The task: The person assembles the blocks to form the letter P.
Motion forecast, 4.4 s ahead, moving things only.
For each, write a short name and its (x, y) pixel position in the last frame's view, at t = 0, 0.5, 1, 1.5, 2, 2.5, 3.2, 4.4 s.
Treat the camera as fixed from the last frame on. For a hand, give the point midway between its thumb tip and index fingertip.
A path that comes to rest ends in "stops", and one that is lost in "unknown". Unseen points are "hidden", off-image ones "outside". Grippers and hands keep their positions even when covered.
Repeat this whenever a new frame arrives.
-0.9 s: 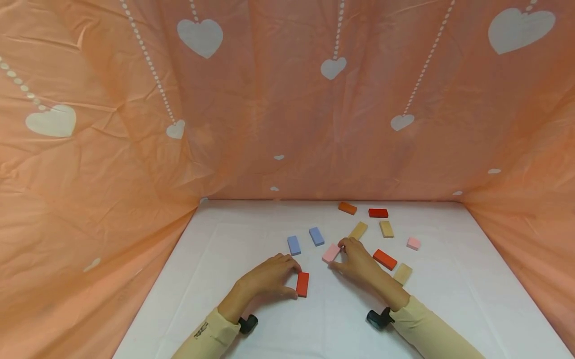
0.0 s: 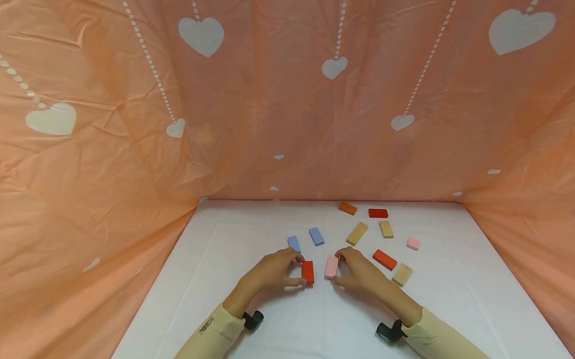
pink rectangular block: (332, 266) (333, 285) (328, 300) (324, 303) stops
red rectangular block: (307, 272) (313, 268) (319, 270) (320, 270) (320, 270) (322, 276) stops
left hand: (300, 275) (307, 270) (311, 272) (313, 272) (312, 271) (314, 275) (314, 277) (313, 255)
right hand: (331, 270) (332, 289) (328, 303) (324, 306) (325, 307) (325, 307) (325, 307) (322, 290)

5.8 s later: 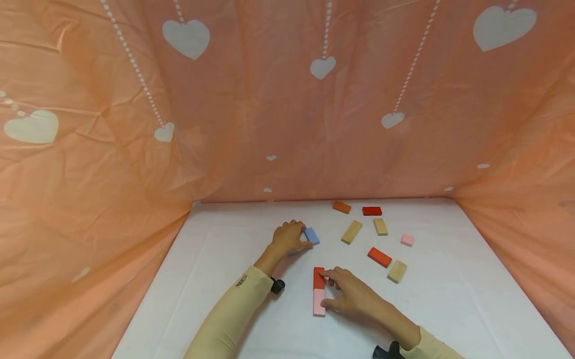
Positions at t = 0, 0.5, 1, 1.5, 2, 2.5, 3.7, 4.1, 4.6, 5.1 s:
light blue block: (312, 235) (311, 235) (313, 239) (315, 248) (318, 255) stops
left hand: (306, 238) (306, 239) (307, 240) (309, 250) (311, 257) (312, 259) (311, 257) (304, 250) (293, 244) (284, 248)
right hand: (317, 292) (317, 292) (317, 292) (317, 291) (317, 291) (317, 291) (316, 287) (317, 280) stops

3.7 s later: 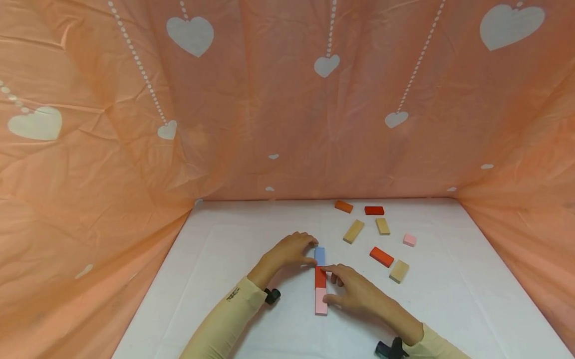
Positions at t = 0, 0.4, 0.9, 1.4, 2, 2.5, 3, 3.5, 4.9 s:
light blue block: hidden hidden (291, 242) (290, 243) (297, 240) (306, 236) (316, 236) stops
left hand: (313, 256) (306, 249) (295, 243) (286, 247) (292, 242) (302, 238) (312, 239) stops

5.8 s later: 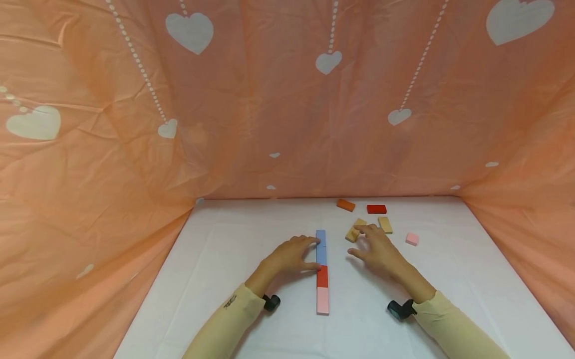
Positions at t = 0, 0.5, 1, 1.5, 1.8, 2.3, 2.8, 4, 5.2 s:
long natural wood block: (356, 229) (356, 229) (355, 229) (354, 229) (349, 228) (334, 216) (324, 216) (321, 220) (320, 220)
right hand: (348, 239) (355, 231) (355, 233) (353, 233) (348, 230) (331, 217) (322, 218) stops

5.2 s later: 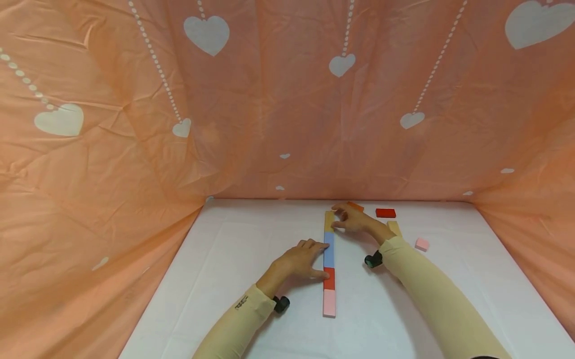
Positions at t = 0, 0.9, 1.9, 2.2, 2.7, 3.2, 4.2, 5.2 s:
orange block: (357, 206) (354, 207) (354, 207) (352, 210) (348, 213) (343, 215) stops
right hand: (329, 218) (351, 208) (353, 210) (352, 212) (347, 214) (343, 216) (342, 215) (373, 209)

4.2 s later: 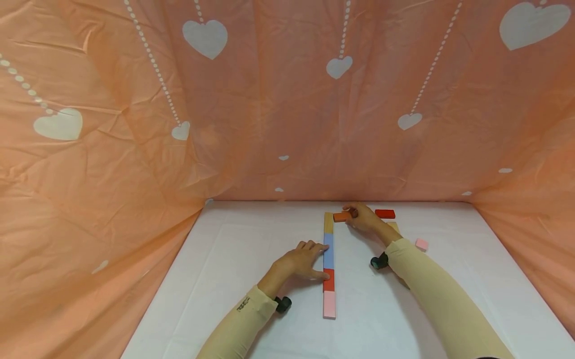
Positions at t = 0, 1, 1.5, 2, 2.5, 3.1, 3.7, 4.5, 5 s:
dark red block: (385, 213) (385, 213) (384, 213) (383, 214) (377, 212) (366, 216) (362, 218) stops
right hand: (342, 216) (372, 210) (378, 212) (380, 214) (374, 212) (363, 217) (358, 220) stops

